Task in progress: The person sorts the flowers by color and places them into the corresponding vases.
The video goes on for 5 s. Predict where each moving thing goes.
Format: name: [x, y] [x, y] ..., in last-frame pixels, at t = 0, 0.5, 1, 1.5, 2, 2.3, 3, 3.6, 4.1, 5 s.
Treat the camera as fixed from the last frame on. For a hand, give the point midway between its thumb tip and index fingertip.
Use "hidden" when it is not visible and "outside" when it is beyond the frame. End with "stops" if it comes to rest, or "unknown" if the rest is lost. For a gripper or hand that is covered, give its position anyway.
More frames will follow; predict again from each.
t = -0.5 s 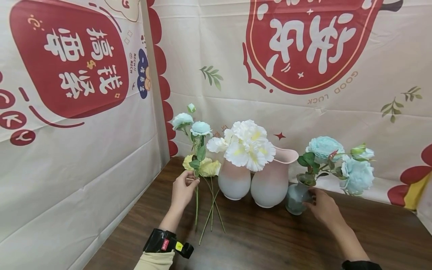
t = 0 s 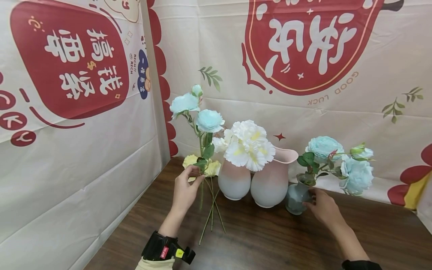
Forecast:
blue rose sprig: [203, 141] [236, 133] [296, 124] [315, 126] [328, 131] [328, 132] [336, 138] [333, 151] [315, 166] [309, 159]
left hand: [211, 173] [245, 173] [293, 171] [315, 163] [325, 161] [325, 161] [327, 162] [324, 175] [315, 187] [254, 202]

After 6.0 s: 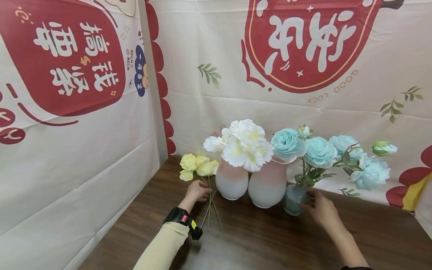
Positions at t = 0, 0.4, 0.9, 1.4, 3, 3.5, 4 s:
yellow flower stem: [208, 171] [207, 172] [204, 159] [196, 137] [290, 92] [299, 95] [274, 127]
left hand: [216, 188] [215, 191] [210, 183] [201, 163] [287, 128] [290, 128] [272, 133]

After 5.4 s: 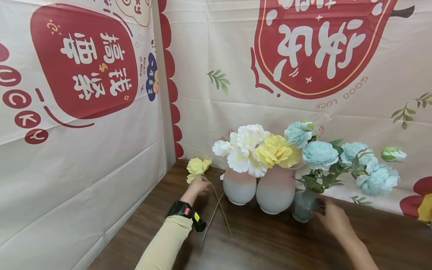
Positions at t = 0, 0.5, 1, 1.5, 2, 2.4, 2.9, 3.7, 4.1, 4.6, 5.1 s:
white flower stem: [223, 180] [223, 181] [213, 164] [201, 146] [195, 132] [187, 127] [175, 120] [176, 116] [195, 117] [217, 121] [228, 126]
left hand: [218, 183] [227, 199] [218, 190] [209, 172] [212, 159] [214, 147] [215, 134] [217, 130] [227, 131] [237, 136] [242, 142]

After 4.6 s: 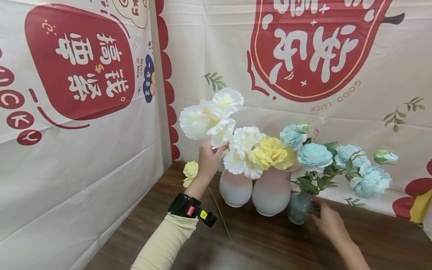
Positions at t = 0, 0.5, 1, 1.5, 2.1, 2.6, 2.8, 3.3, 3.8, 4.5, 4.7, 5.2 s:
white flower stem: [214, 123] [225, 128] [228, 129] [222, 148] stops
yellow flower stem: [191, 173] [191, 173] [191, 173] [191, 173] [191, 173] [191, 173] [191, 173] [194, 173] [188, 161] [174, 137] [171, 131] [174, 124]
left hand: [233, 138] [238, 144] [238, 151] [232, 155] [211, 168] [211, 188] [216, 190] [217, 191] [208, 183] [198, 165] [197, 162] [207, 158]

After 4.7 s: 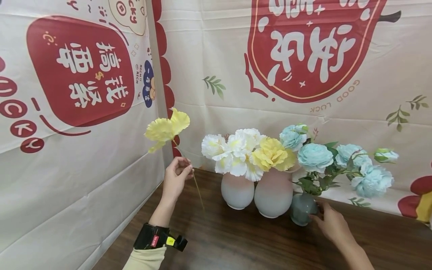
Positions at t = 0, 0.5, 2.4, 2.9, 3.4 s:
yellow flower stem: [170, 135] [172, 129] [260, 117] [266, 140] hidden
left hand: [198, 164] [208, 160] [281, 134] [289, 152] unknown

